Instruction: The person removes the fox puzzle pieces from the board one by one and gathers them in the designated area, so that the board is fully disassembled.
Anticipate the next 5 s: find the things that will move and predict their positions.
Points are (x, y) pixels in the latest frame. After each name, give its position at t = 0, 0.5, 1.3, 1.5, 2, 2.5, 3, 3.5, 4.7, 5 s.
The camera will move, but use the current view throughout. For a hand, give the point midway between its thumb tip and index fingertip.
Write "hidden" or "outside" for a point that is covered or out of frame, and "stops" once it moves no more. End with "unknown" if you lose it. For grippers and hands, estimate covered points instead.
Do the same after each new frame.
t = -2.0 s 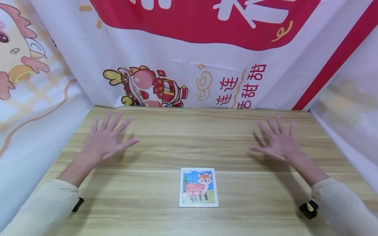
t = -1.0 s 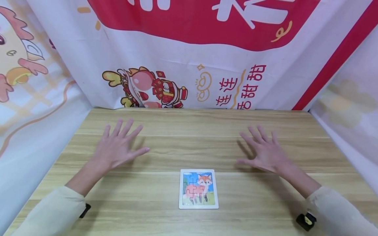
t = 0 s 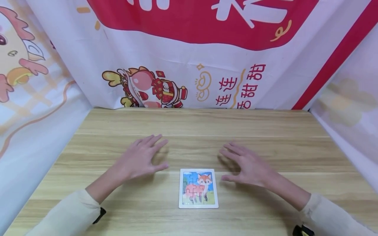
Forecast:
left hand: (166, 152) (179, 169) (180, 177) (180, 178) (180, 178) (180, 178) (181, 177) (180, 178) stops
right hand: (218, 164) (208, 181) (206, 186) (206, 186) (207, 187) (206, 186) stops

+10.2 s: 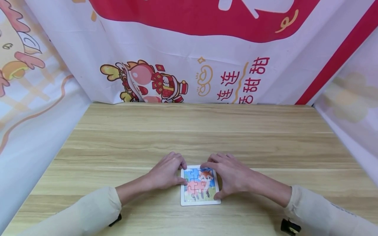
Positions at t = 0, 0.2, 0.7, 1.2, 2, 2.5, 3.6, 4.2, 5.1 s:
blue and green corner puzzle piece: (188, 174) (188, 174) (188, 174) (188, 174) (188, 174) (189, 172) (187, 167) (183, 158) (179, 140)
left hand: (184, 176) (184, 176) (184, 176) (184, 176) (184, 176) (185, 174) (183, 164) (178, 154) (175, 137)

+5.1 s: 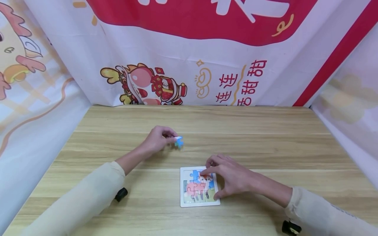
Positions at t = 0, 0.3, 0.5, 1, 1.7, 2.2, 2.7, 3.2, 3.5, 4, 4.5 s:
blue and green corner puzzle piece: (178, 142) (178, 137) (178, 134) (174, 127) stops
left hand: (174, 138) (174, 133) (174, 130) (170, 125) (171, 125) (171, 126) (173, 131) (179, 145) (184, 156) (188, 169) (189, 173)

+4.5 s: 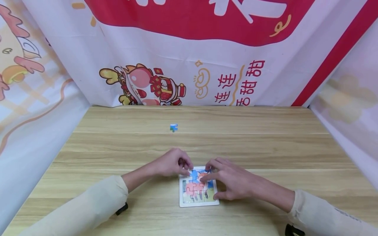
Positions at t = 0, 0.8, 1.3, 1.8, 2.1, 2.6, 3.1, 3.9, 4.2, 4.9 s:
blue puzzle piece with orange fox ear: (197, 174) (197, 174) (197, 174) (197, 174) (196, 174) (197, 174) (196, 174) (196, 163) (194, 156) (192, 143)
left hand: (188, 173) (188, 175) (188, 175) (188, 175) (188, 175) (189, 173) (190, 173) (189, 161) (188, 154) (186, 141)

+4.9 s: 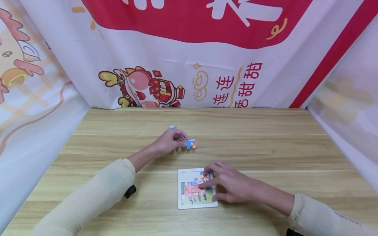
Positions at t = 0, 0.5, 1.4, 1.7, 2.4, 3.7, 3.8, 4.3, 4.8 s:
blue puzzle piece with orange fox ear: (191, 144) (190, 137) (189, 127) stops
left hand: (185, 143) (185, 136) (183, 126) (183, 126) (184, 126) (186, 129) (187, 132) (190, 157) (190, 173)

